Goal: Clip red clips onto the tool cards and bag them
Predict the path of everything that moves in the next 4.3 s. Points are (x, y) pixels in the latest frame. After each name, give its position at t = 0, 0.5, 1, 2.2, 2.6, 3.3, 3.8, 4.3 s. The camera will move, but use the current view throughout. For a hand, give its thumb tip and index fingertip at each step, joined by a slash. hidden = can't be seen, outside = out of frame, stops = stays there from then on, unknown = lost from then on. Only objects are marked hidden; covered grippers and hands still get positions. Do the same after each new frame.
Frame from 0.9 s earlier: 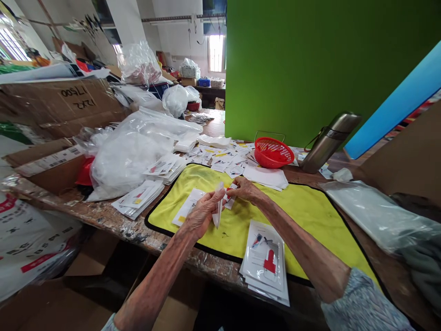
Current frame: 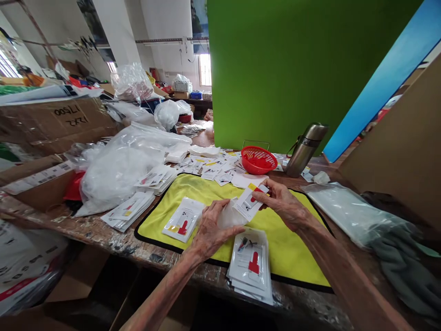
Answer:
clear plastic pouch with white backing: (230, 217) (234, 214) (247, 215) (259, 242) (266, 236) (266, 234) (264, 238) (252, 258)
tool card with red clip: (250, 200) (238, 211) (250, 215) (256, 244) (261, 236) (264, 237) (266, 244) (253, 264)
left hand: (242, 228)/(231, 202) (248, 226)/(238, 203) (255, 232)/(250, 203) (275, 216)/(271, 221) (274, 211)/(268, 216) (276, 211)/(262, 216) (274, 208)/(261, 214) (245, 246)/(237, 245)
right hand: (248, 194)/(255, 194) (245, 202)/(245, 212) (250, 210)/(257, 219) (272, 224)/(271, 230) (271, 222)/(268, 228) (279, 213)/(274, 226) (275, 216)/(271, 222) (260, 242)/(264, 238)

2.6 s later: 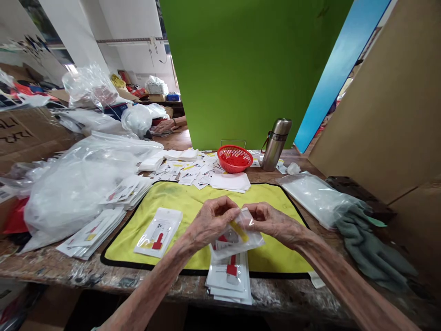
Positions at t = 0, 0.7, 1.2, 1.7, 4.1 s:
clear plastic pouch with white backing: (236, 237) (237, 235) (235, 240) (230, 261) hidden
tool card with red clip: (232, 238) (234, 239) (236, 246) (231, 266) hidden
stack of bagged tool cards: (229, 276) (229, 276) (229, 276) (229, 276) (174, 221)
left hand: (243, 211)/(239, 216) (243, 211)/(233, 218) (241, 209)/(232, 215) (222, 249)/(215, 249) (168, 228)/(168, 211)
right hand: (239, 223)/(240, 228) (247, 213)/(246, 225) (244, 216)/(243, 222) (236, 242)/(241, 237) (173, 231)/(184, 215)

